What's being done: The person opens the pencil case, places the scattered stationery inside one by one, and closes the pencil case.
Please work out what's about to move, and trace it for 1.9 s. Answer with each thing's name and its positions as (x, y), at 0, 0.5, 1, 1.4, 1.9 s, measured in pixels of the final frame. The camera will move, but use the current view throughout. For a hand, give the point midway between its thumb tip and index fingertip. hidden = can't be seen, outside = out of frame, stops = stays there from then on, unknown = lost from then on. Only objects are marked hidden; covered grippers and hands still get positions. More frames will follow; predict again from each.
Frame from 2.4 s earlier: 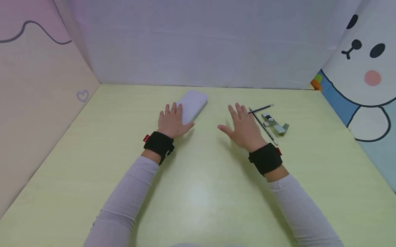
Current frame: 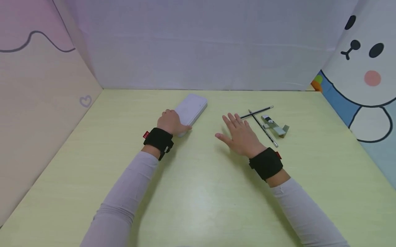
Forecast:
white plastic pencil case: (188, 113) (188, 113) (190, 114) (196, 109) (204, 105)
left hand: (181, 123) (181, 124) (183, 123) (187, 120) (194, 118)

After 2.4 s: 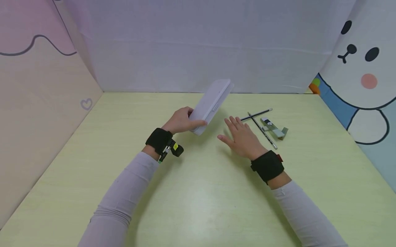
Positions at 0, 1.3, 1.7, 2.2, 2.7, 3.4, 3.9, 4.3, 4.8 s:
white plastic pencil case: (211, 106) (222, 109) (225, 111) (227, 111) (227, 110) (229, 111) (230, 113) (231, 115) (233, 117)
left hand: (200, 118) (210, 122) (213, 123) (214, 123) (214, 122) (214, 124) (216, 127) (218, 129) (219, 131)
right hand: (222, 128) (231, 114) (235, 105) (240, 102) (239, 100) (243, 96) (244, 94) (246, 95) (248, 95)

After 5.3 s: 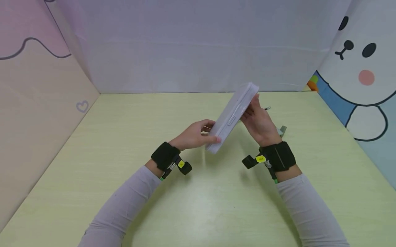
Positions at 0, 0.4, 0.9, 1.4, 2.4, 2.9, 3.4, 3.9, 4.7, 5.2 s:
left hand: (219, 132) (218, 134) (218, 136) (218, 138) (221, 142) (214, 137) (207, 132) (203, 125) (203, 119) (203, 116)
right hand: (246, 94) (240, 100) (239, 102) (238, 103) (253, 93) (257, 93) stops

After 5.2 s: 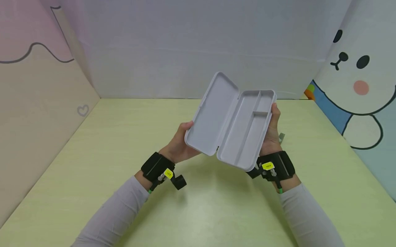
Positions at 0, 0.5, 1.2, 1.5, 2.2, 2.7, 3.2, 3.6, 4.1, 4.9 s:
white plastic pencil case: (230, 123) (232, 118) (237, 113) (236, 113) (231, 114) (227, 113) (214, 118) (213, 125) (214, 132) (208, 133)
left hand: (204, 123) (198, 113) (208, 124) (204, 123) (200, 123) (195, 119) (184, 117) (184, 118) (186, 121) (183, 120)
right hand: (258, 103) (261, 97) (264, 100) (264, 99) (260, 101) (263, 98) (269, 92) (251, 98) (235, 112) (228, 116)

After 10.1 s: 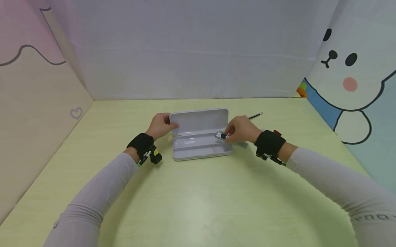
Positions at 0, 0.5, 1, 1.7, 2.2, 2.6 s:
green panda-print ruler: (228, 139) (212, 142) (202, 147) (198, 150) stops
right hand: (226, 138) (210, 142) (199, 147) (192, 150) stops

